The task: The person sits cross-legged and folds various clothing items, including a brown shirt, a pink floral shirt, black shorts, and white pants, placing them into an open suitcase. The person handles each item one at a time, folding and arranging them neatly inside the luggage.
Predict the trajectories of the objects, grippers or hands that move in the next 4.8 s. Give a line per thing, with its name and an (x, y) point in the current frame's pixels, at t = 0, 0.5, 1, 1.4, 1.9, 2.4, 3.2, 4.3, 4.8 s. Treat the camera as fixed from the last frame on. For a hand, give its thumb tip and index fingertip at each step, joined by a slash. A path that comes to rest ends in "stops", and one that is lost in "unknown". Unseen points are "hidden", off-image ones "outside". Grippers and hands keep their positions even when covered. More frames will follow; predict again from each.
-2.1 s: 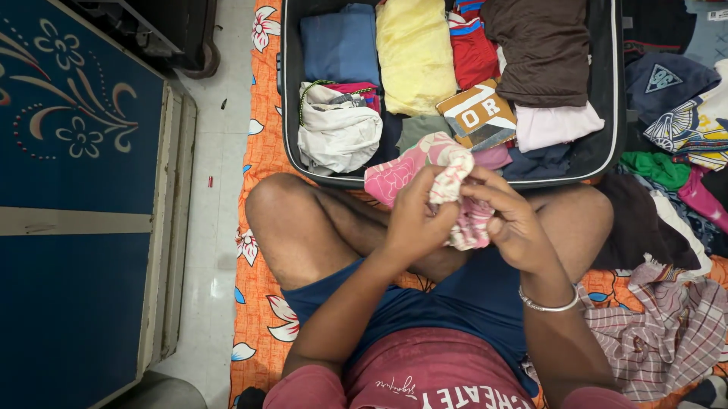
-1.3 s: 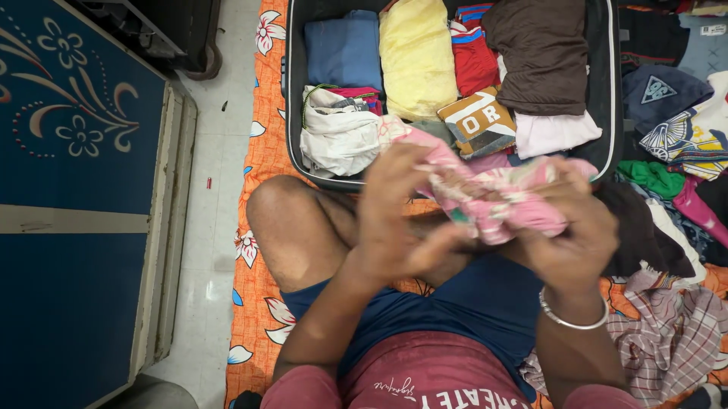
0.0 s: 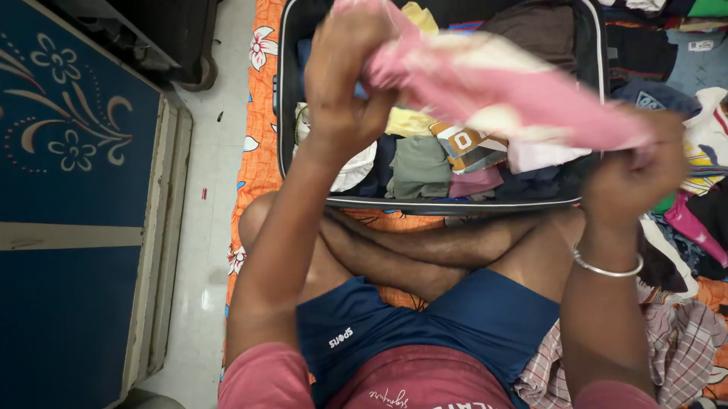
pink floral garment: (489, 91) (411, 122) (398, 99) (391, 100) (404, 100) (434, 130) (433, 134) (391, 124) (417, 129)
left hand: (388, 73)/(377, 47) (352, 171)/(351, 159) (341, 123)/(324, 113) (339, 128)/(316, 105) (339, 133)/(321, 109) (376, 131)/(366, 96) (387, 115)/(366, 98) (380, 109)/(377, 101) (384, 98)/(393, 85)
right hand: (620, 127)/(615, 125) (503, 160)/(501, 146) (445, 49)/(452, 47) (439, 62)/(460, 43) (460, 65)/(469, 54) (487, 115)/(500, 105) (491, 115)/(498, 118) (377, 147)/(389, 122) (426, 134)/(438, 99)

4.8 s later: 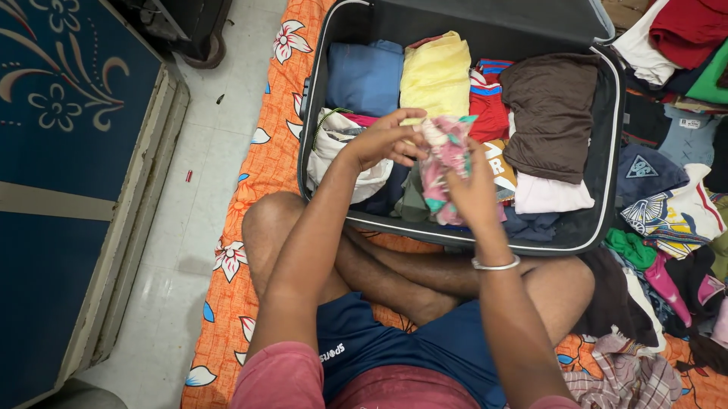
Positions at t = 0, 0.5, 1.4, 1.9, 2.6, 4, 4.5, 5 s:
pink floral garment: (445, 165) (502, 86) (494, 91) (509, 94) (501, 101) stops
black boxer shorts: (617, 298) (617, 298) (617, 298) (617, 298) (680, 345) (493, 242) (483, 258) (501, 288)
left hand: (415, 127)/(423, 115) (401, 99)/(404, 101) (413, 99)/(414, 102) (425, 129)/(412, 115) (422, 157)/(414, 142) (472, 229)/(475, 213) (481, 244)/(475, 221) (490, 266)/(495, 239)
right hand: (449, 170)/(466, 138) (548, 85)/(573, 67) (458, 86)/(474, 68) (463, 134)/(477, 104) (622, 274)/(632, 269) (583, 261)/(614, 258) (510, 259)/(514, 241) (523, 260)/(533, 240)

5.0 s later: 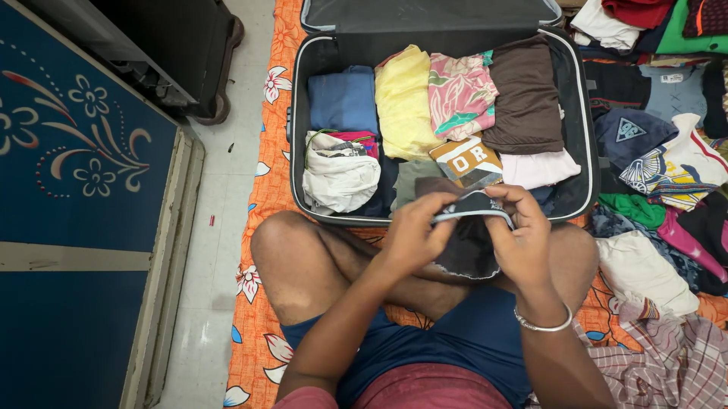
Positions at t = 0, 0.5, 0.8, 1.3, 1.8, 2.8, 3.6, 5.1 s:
black boxer shorts: (464, 229) (478, 209) (485, 204) (486, 184) (481, 170) (431, 159) (432, 164) (475, 189)
left hand: (456, 217)/(455, 192) (376, 193)/(385, 168) (374, 192)/(388, 169) (379, 173)/(386, 148) (381, 190)/(385, 160) (393, 132)/(381, 111) (453, 117)/(442, 109) (443, 207)/(447, 193)
right hand: (487, 208)/(490, 188) (581, 207)/(576, 189) (593, 197)/(601, 182) (604, 171)/(607, 158) (567, 189)/(585, 165) (476, 151)/(493, 141) (472, 158)/(485, 143) (539, 193)/(515, 161)

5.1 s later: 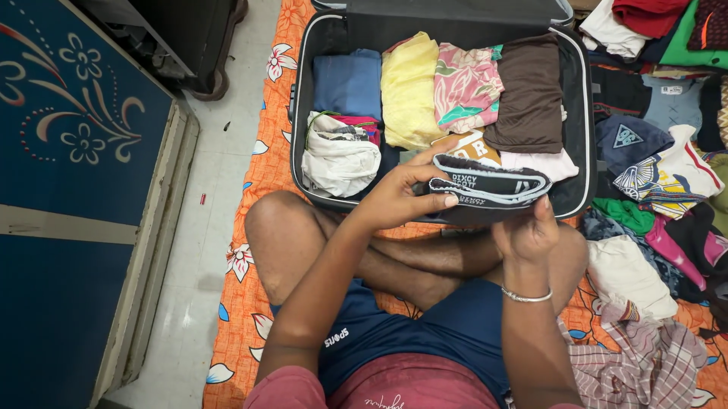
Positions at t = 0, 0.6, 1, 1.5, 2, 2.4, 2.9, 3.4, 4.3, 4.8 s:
black boxer shorts: (487, 189) (477, 194) (480, 202) (475, 183) (452, 144) (428, 150) (431, 145) (431, 146) (432, 146) (437, 144)
left hand: (451, 205)/(456, 190) (446, 193)/(445, 173) (458, 218)/(462, 167) (467, 183)/(458, 163) (400, 104)/(400, 100) (380, 124)/(378, 126) (390, 131)/(377, 131) stops
right hand: (547, 196)/(525, 163) (489, 200)/(506, 184) (467, 206)/(482, 188) (455, 201)/(460, 184) (498, 161)/(509, 140) (472, 125)/(480, 120) (454, 148)/(473, 119) (456, 149)/(475, 121) (457, 151)/(476, 123) (467, 133)/(477, 119)

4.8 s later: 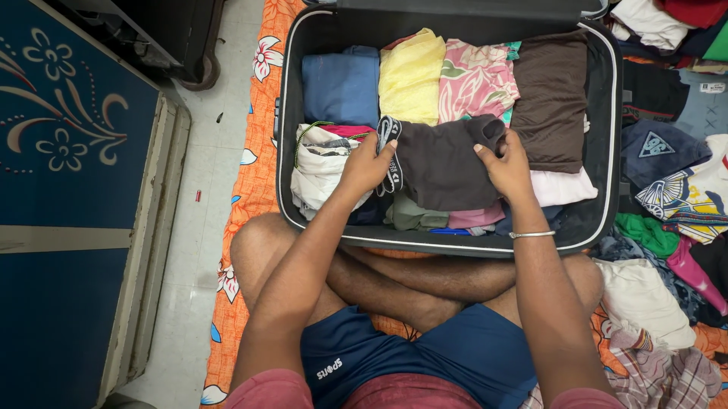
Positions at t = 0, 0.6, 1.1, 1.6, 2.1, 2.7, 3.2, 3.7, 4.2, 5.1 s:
black boxer shorts: (444, 162) (462, 166) (458, 166) (479, 151) (480, 91) (470, 88) (477, 87) (483, 95) stops
left hand: (395, 142)/(381, 146) (430, 199)/(440, 162) (428, 187)/(433, 162) (409, 153)/(402, 146) (406, 161)/(398, 143) (408, 170)/(400, 148) (410, 173)/(402, 154) (411, 175)/(404, 154) stops
right hand: (478, 148)/(490, 131) (484, 142)/(492, 132) (465, 164)/(493, 125) (493, 143)/(507, 113) (505, 79)/(532, 52) (452, 91)/(473, 60) (455, 101)/(472, 71) (462, 178)/(473, 144) (638, 282)/(642, 277) (643, 279)/(661, 269)

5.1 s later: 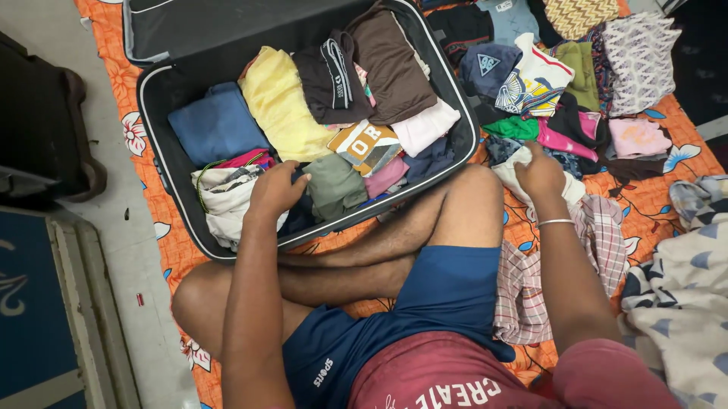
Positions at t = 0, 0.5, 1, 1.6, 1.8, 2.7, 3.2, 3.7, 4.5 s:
white pants: (532, 180) (539, 182) (537, 169) (449, 149) (411, 186) (436, 149) (374, 153) (429, 165) (376, 195)
left hand: (307, 177)/(295, 165) (308, 181)/(297, 168) (312, 185)/(301, 175) (310, 180)/(299, 172) (308, 176)/(297, 169) (371, 265)/(365, 242) (209, 192)/(199, 191) (314, 207)/(296, 190) (340, 180)/(334, 179)
right hand: (521, 164)/(529, 151) (519, 180)/(527, 154) (579, 161)/(582, 154) (521, 97)/(527, 97) (515, 106)/(513, 103) (521, 125)/(519, 112) (555, 110)/(538, 85) (528, 132)/(506, 141) (419, 195)/(406, 170)

